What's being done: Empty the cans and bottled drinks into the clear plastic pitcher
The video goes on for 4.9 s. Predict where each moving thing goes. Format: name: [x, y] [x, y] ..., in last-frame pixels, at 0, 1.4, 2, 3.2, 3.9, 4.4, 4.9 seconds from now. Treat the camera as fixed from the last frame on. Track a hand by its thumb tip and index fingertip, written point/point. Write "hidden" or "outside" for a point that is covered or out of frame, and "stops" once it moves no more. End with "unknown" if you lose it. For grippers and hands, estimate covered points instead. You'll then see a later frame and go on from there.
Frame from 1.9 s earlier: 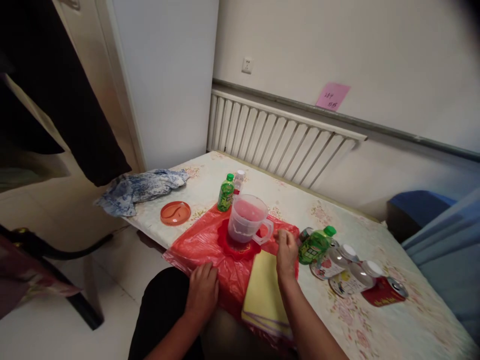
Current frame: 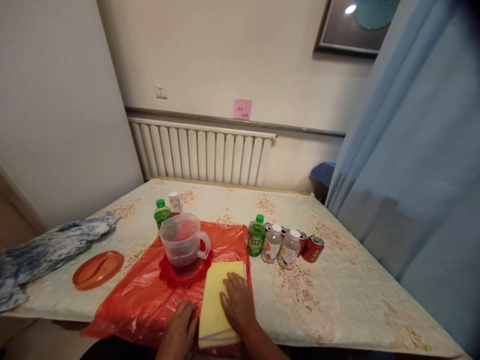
green tea bottle: [163, 216] [163, 216] [157, 227] [153, 233] [156, 232] [157, 234] [155, 238]
green bottle cap: [161, 203] [161, 203] [159, 208] [156, 196] [219, 273] [212, 280] [208, 282]
left hand: [196, 314]/[200, 311] [139, 253]/[146, 255] [141, 251]/[144, 250] [130, 245]/[138, 243] [137, 246]/[147, 241] [135, 247]/[147, 242] [131, 252]/[140, 248]
right hand: [225, 294]/[223, 281] [224, 236]/[228, 232] [157, 214]/[153, 209] [152, 199]/[153, 198] [218, 269]/[220, 270] [218, 268]/[219, 266] [202, 236]/[204, 250]

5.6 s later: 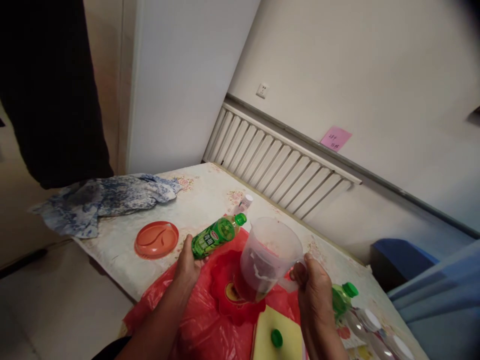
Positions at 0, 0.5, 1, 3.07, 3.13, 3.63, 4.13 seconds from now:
clear plastic pitcher: [269, 259] [280, 259] hidden [296, 248] stops
right hand: [306, 254]/[304, 275] [315, 233]/[319, 257] unknown

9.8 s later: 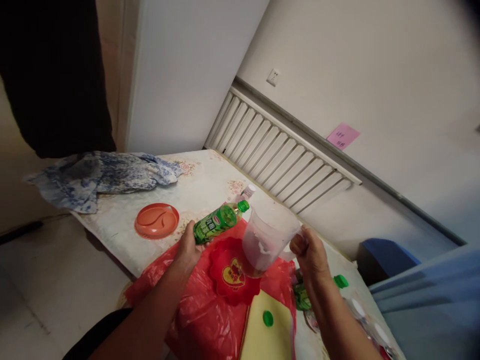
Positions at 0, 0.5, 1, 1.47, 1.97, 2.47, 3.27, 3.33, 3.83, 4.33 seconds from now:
green tea bottle: [218, 222] [218, 221] [217, 222] [213, 241] [240, 322] [258, 358] outside outside outside outside
green bottle cap: [268, 318] [268, 318] [268, 318] [279, 323] outside outside outside outside outside outside
clear plastic pitcher: [266, 239] [261, 244] [257, 249] stops
left hand: [195, 222]/[202, 223] [195, 220]/[203, 222] [196, 221]/[205, 222] [193, 237]/[201, 238] [218, 309]/[226, 316] [236, 338]/[244, 349] [233, 342]/[240, 355] [233, 343]/[240, 356] [235, 346]/outside [236, 346]/outside

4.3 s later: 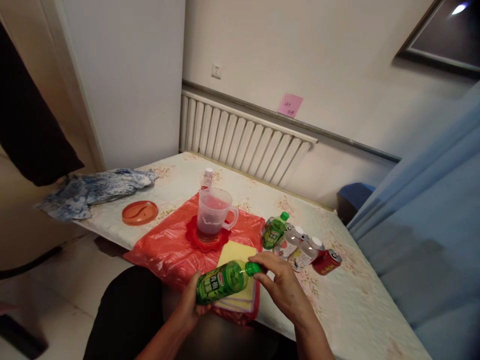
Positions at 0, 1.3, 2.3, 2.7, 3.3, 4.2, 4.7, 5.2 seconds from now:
green tea bottle: [224, 281] [228, 280] [236, 278] [244, 281] [300, 285] [331, 268] [327, 264] [324, 266]
green bottle cap: [255, 268] [261, 267] [272, 266] [281, 268] [331, 269] [355, 257] [348, 253] [345, 255]
left hand: [203, 272]/[209, 279] [208, 271]/[215, 277] [218, 268]/[226, 275] [226, 268]/[235, 277] [246, 278]/[242, 286] [243, 262]/[244, 263] stops
right hand: [255, 272]/[247, 262] [258, 273]/[257, 255] [265, 273]/[264, 258] [269, 274]/[270, 268] [318, 272]/[319, 270] [352, 266]/[344, 258] [344, 259]/[341, 248] [315, 276]/[324, 273]

